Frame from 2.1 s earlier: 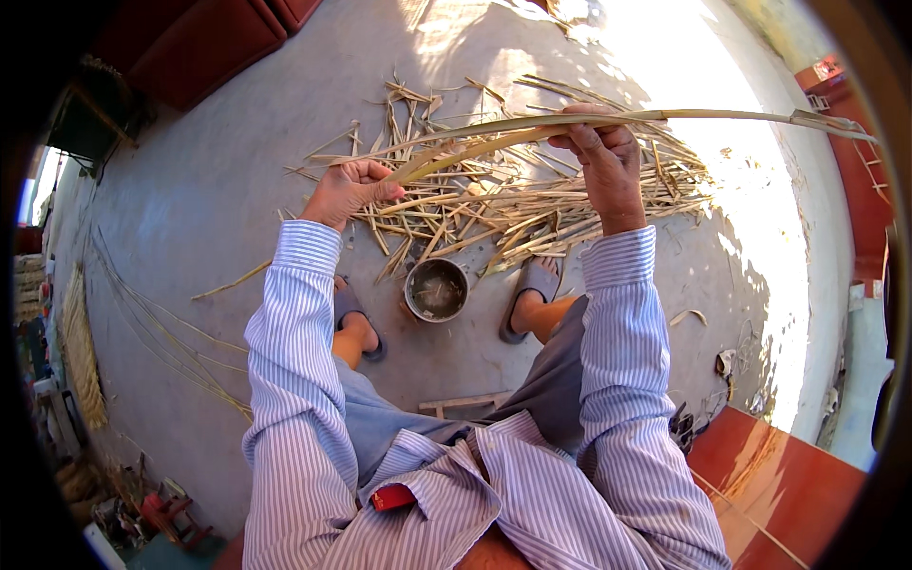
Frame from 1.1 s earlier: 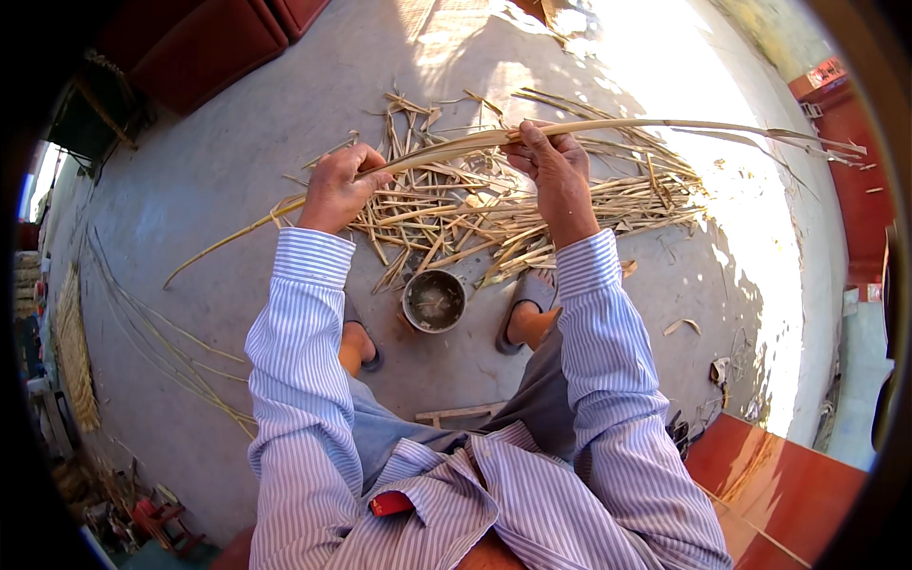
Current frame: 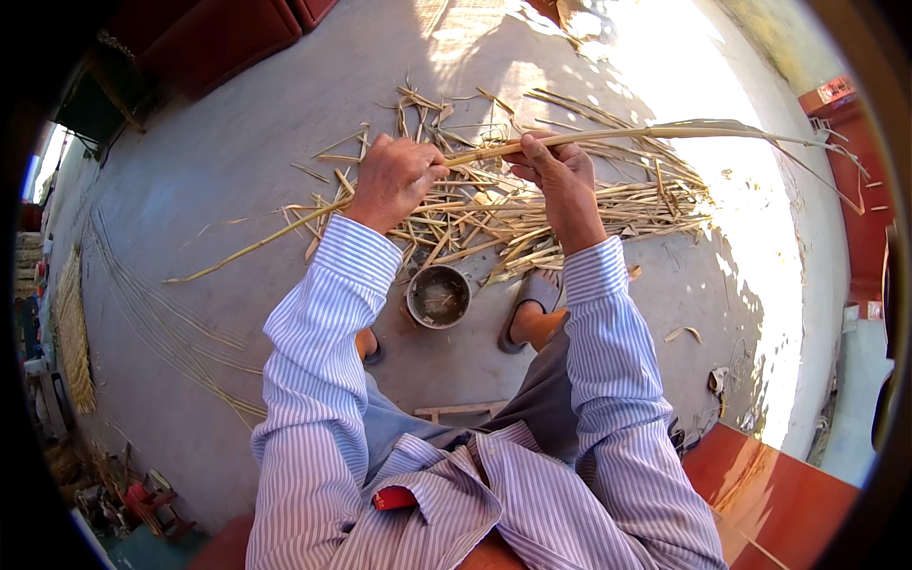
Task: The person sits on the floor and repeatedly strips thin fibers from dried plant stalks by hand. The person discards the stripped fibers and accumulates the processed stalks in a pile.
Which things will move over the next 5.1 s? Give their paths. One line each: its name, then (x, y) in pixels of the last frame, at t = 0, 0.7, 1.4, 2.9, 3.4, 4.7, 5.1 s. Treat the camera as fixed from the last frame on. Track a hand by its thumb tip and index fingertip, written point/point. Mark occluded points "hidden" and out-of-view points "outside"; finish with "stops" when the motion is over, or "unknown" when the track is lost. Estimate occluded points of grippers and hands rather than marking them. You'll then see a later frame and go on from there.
long dried reed stalk: (484, 152) (483, 150) (480, 162) (488, 137) (474, 155) (463, 153) (445, 160)
left hand: (446, 174)/(435, 169) (452, 169)/(444, 163) (353, 137)/(339, 131) (437, 155)/(431, 146) (330, 130)/(306, 118) (450, 161)/(446, 158) (334, 110)/(330, 119)
right hand: (530, 138)/(525, 136) (559, 137)/(546, 135) (576, 141)/(564, 140) (557, 130)/(537, 130) (575, 139)/(559, 136) (530, 146)/(516, 144) (551, 148)/(541, 144)

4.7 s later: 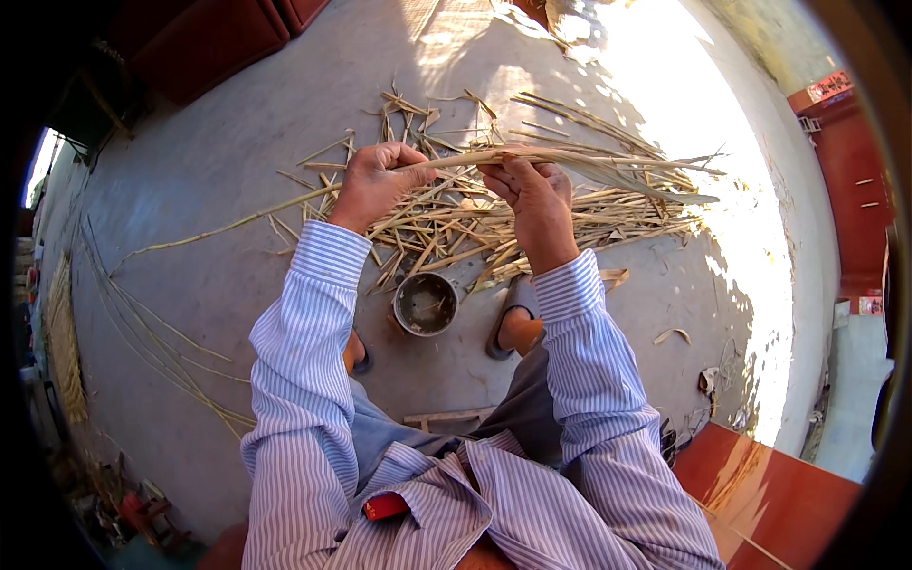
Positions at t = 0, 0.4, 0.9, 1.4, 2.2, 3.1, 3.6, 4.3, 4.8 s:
long dried reed stalk: (445, 162) (426, 169) (418, 165) (435, 166) (427, 171) (435, 165) (429, 163) (422, 161) (423, 155)
left hand: (432, 171)/(428, 167) (315, 120)/(312, 129) (401, 176)/(395, 166) (352, 137)/(347, 140) (360, 141)/(360, 148) (400, 184)/(390, 171) (370, 189)/(364, 182) (425, 167)/(418, 155) (402, 147)/(395, 145)
right hand: (513, 154)/(498, 152) (534, 155)/(523, 151) (546, 147)/(536, 143) (535, 147)/(524, 143) (537, 147)/(531, 140) (527, 135)/(521, 146) (566, 138)/(553, 136) (518, 149)/(503, 153) (487, 148)/(475, 155)

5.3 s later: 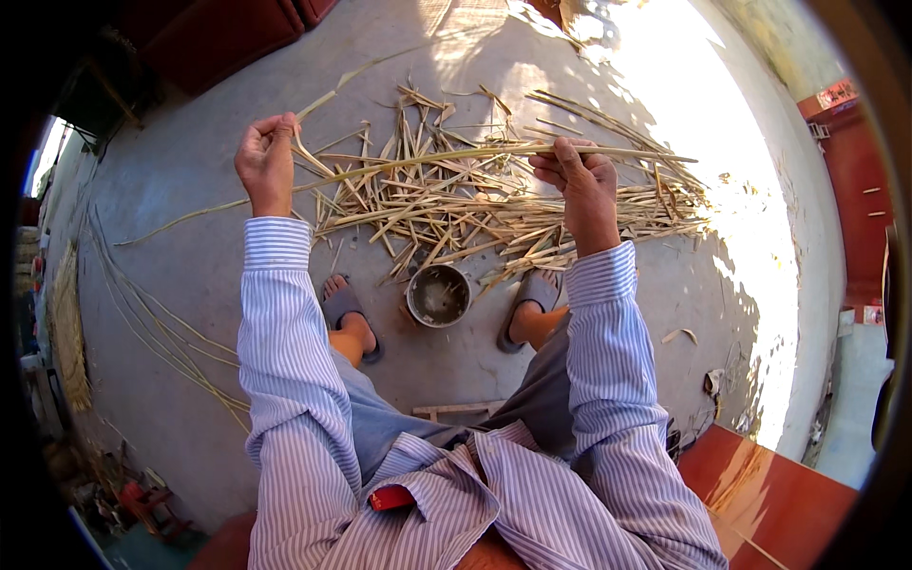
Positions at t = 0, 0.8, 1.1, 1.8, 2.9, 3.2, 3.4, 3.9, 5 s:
long dried reed stalk: (406, 162) (412, 176) (417, 164) (392, 165) (378, 178) (379, 183) (366, 185) (332, 191) (324, 199)
left hand: (295, 113)/(293, 120) (403, 136)/(400, 140) (412, 132)/(396, 117) (379, 173)/(373, 172) (499, 170)/(498, 158) (509, 177)/(508, 166) (504, 160)/(497, 152) (442, 165)/(428, 154) (446, 149)/(438, 156)
right hand: (564, 138)/(552, 143) (539, 151)/(535, 149) (532, 146)/(526, 146) (570, 131)/(559, 115) (546, 146)/(535, 148) (542, 146)/(534, 150) (545, 141)/(537, 146) (576, 128)/(569, 137) (507, 170)/(506, 158)

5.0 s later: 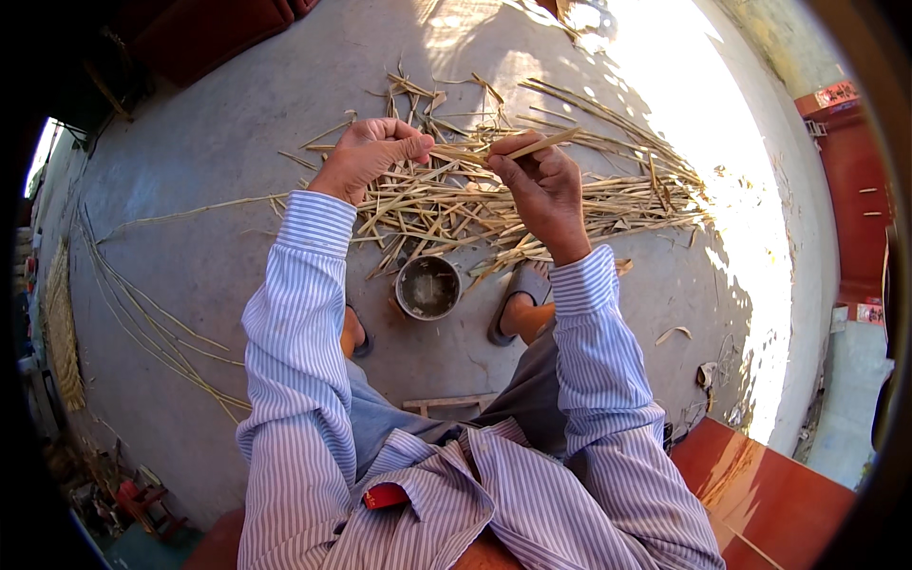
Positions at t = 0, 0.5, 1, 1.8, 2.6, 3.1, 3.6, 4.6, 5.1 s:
long dried reed stalk: (306, 192) (330, 193) (376, 165) (306, 168) (343, 189) (350, 181) (322, 184) (315, 166) (311, 162)
left hand: (433, 139)/(425, 146) (459, 158)/(452, 158) (389, 126)/(365, 112) (410, 126)/(397, 118) (456, 153)/(453, 142) (449, 149)/(439, 142) (423, 168)/(415, 158) (415, 146)/(404, 138) (405, 132)/(395, 128)
right hand: (497, 160)/(496, 148) (498, 163)/(498, 150) (535, 136)/(532, 134) (547, 128)/(546, 132) (521, 129)/(491, 128) (504, 132)/(479, 129) (560, 122)/(533, 122) (504, 120)/(501, 120) (500, 137)/(494, 147)

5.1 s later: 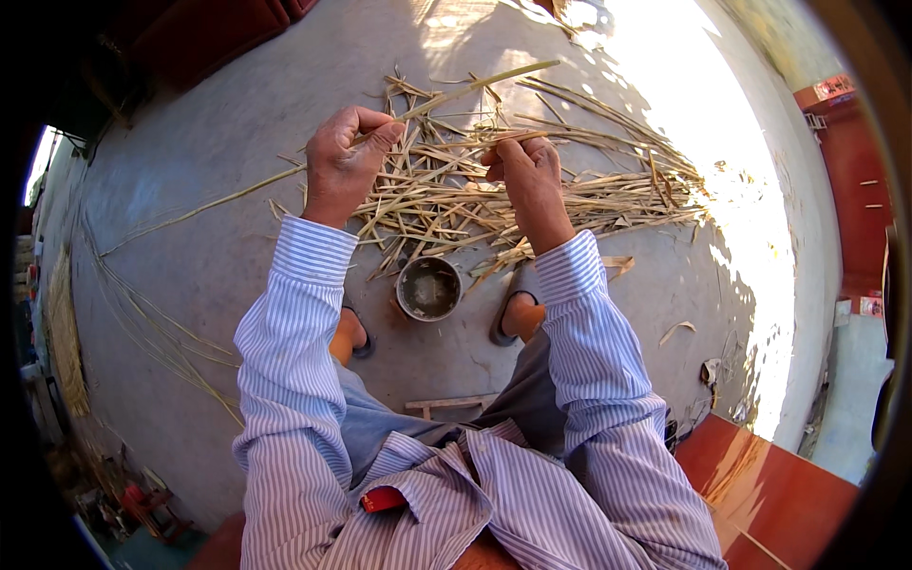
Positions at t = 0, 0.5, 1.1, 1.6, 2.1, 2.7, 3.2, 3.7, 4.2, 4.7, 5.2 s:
long dried reed stalk: (302, 168) (319, 184) (374, 164) (304, 207) (206, 259) (148, 344) (152, 335) hidden hidden hidden hidden
long dried reed stalk with brown sheath: hidden hidden hidden hidden hidden hidden hidden hidden (513, 204) (530, 188) (597, 188)
short dried reed piece: hidden hidden hidden hidden hidden hidden hidden hidden (565, 190) (609, 270) (653, 291)
left hand: (399, 135)/(388, 131) (429, 161)/(421, 147) (389, 108)/(370, 103) (431, 136)/(427, 137) (391, 196)/(386, 187) (197, 386)/(198, 386) (258, 286)/(254, 271) (415, 295)/(431, 274) (403, 234)/(408, 226) (450, 197)/(443, 186) (443, 179)/(450, 168)
right hand: (494, 137)/(489, 147) (503, 121)/(492, 130) (521, 122)/(512, 135) (499, 139)/(493, 139) (490, 147)/(488, 145) (469, 203)/(478, 196) (604, 160)/(597, 157) (567, 264)/(571, 261) (542, 204)/(546, 199) (616, 356)/(618, 361) (588, 209)/(570, 211)

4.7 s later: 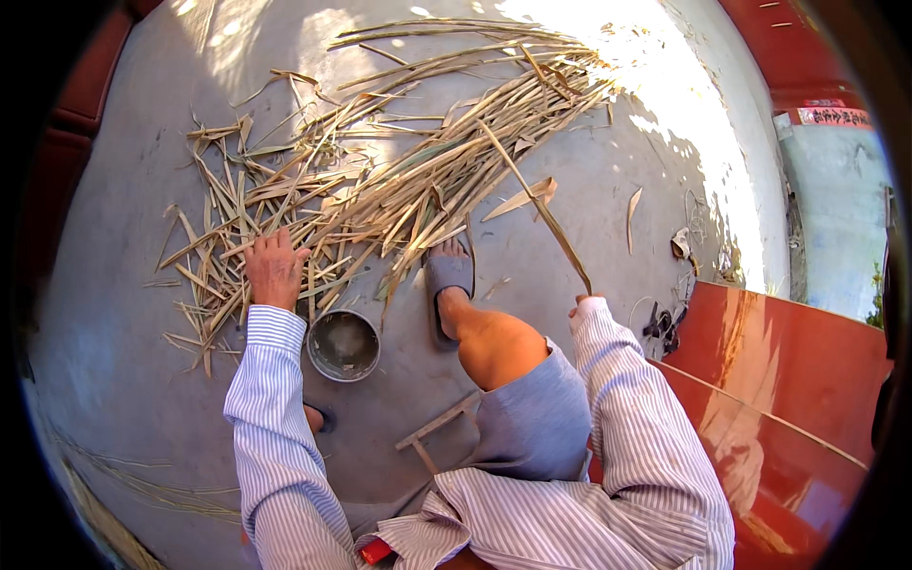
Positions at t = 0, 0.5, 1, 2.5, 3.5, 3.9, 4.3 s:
long dried reed stalk with brown sheath: (392, 178) (469, 157) (321, 161) (241, 279) (225, 258) (259, 204) (209, 231)
short dried reed piece: (534, 202) (598, 231) (598, 231) hidden hidden hidden hidden
left hand: (305, 246)/(291, 239) (258, 287)/(253, 273) unknown
right hand: (582, 293)/(585, 296) (474, 171)/(455, 179) (575, 46)/(552, 39) (449, 68)/(449, 97) (475, 49)/(465, 76) (450, 58)/(439, 70) (281, 131)/(275, 116)

